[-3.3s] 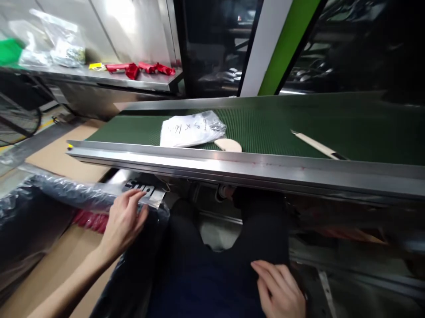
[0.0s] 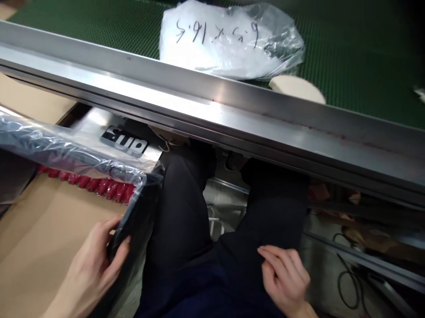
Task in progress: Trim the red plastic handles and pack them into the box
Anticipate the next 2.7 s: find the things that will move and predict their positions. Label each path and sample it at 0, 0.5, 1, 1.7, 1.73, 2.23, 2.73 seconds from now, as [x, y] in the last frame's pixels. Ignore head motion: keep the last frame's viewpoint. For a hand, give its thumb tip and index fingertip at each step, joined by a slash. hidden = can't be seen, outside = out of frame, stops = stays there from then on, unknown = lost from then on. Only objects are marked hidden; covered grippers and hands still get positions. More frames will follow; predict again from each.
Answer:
right hand: [270, 256]/[259, 252] [271, 254]/[261, 250] [273, 254]/[264, 251] [276, 257]/[267, 252] stops

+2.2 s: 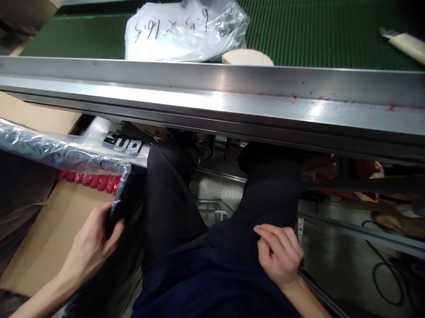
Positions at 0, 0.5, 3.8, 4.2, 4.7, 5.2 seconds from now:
red plastic handle: hidden hidden outside hidden [157, 185] [167, 225]
cream-handled trimming knife: [406, 45] [406, 45] [406, 45] [406, 45] [396, 50] [322, 98]
left hand: [123, 219]/[118, 207] [123, 220]/[118, 205] outside/[287, 6] unknown
right hand: [266, 234]/[255, 230] [266, 235]/[254, 231] outside unknown

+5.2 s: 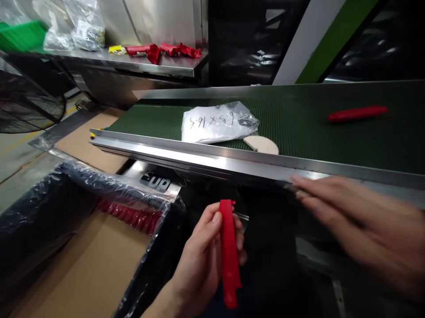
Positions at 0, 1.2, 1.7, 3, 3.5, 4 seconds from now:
red plastic handle: [229, 253] [234, 263] [232, 259] [224, 236] [229, 255] [230, 257]
cream-handled trimming knife: [309, 192] [268, 219] [267, 228] [269, 239] [269, 216] [278, 219]
left hand: [221, 212]/[230, 210] [228, 221]/[242, 225] [226, 216]/[237, 218] [232, 206]/[226, 204] [245, 226]/[238, 222] [246, 232]/[240, 228]
right hand: [301, 214]/[282, 188] [278, 231]/[254, 213] [277, 245]/[252, 227] [264, 247]/[248, 228] [275, 229]/[254, 209] [277, 233]/[255, 213]

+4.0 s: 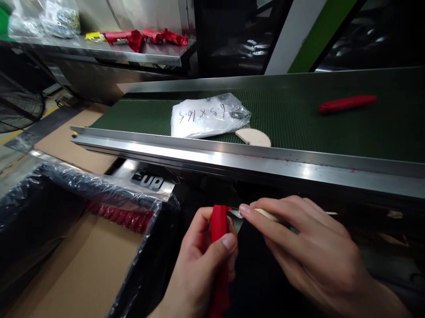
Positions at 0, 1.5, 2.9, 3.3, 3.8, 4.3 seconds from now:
red plastic handle: [220, 258] [216, 262] [221, 267] [230, 269] [211, 227] [266, 106]
cream-handled trimming knife: [269, 215] [265, 215] [267, 217] [275, 219] [278, 236] [328, 192]
left hand: [236, 231]/[230, 226] [217, 230]/[238, 233] [215, 228]/[238, 238] [224, 227]/[250, 248] [205, 191]/[221, 190] [291, 86]/[279, 78]
right hand: [268, 229]/[245, 210] [271, 228]/[248, 213] [269, 233]/[243, 222] [280, 233]/[252, 227] [282, 246]/[265, 232] [338, 202]/[327, 181]

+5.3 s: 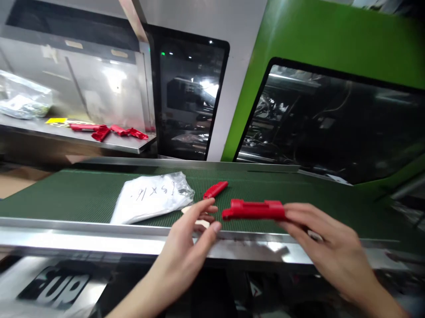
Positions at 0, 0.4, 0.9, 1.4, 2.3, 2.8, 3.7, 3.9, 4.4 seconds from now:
red plastic handle: [255, 210] [218, 317] outside outside outside outside outside outside outside
cream-handled trimming knife: [315, 236] outside outside outside outside [217, 308] outside outside outside
left hand: [216, 222]/[217, 204] outside outside outside outside outside outside outside outside
right hand: [286, 224]/[281, 219] outside outside outside outside outside/[200, 289] outside outside outside

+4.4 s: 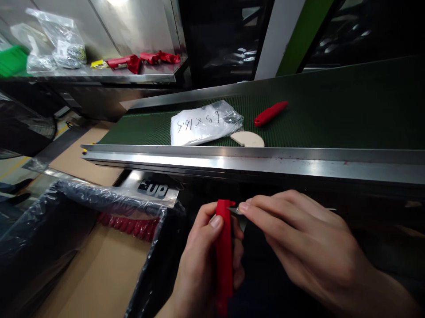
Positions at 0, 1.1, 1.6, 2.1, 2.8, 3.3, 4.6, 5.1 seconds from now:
red plastic handle: [224, 254] [216, 228] [244, 219] [219, 223] [225, 225] [223, 241] [227, 265] [247, 272]
cream-handled trimming knife: [266, 210] [261, 264] hidden hidden [275, 197] [275, 200] [271, 208] [282, 195]
left hand: [220, 215]/[231, 214] [212, 193]/[218, 195] [259, 238]/[236, 224] [238, 228]/[231, 215] [246, 217]/[227, 204] [231, 228]/[240, 217] [211, 232]/[247, 246] [233, 246]/[272, 273]
right hand: [268, 228]/[244, 211] [268, 269]/[238, 263] unknown

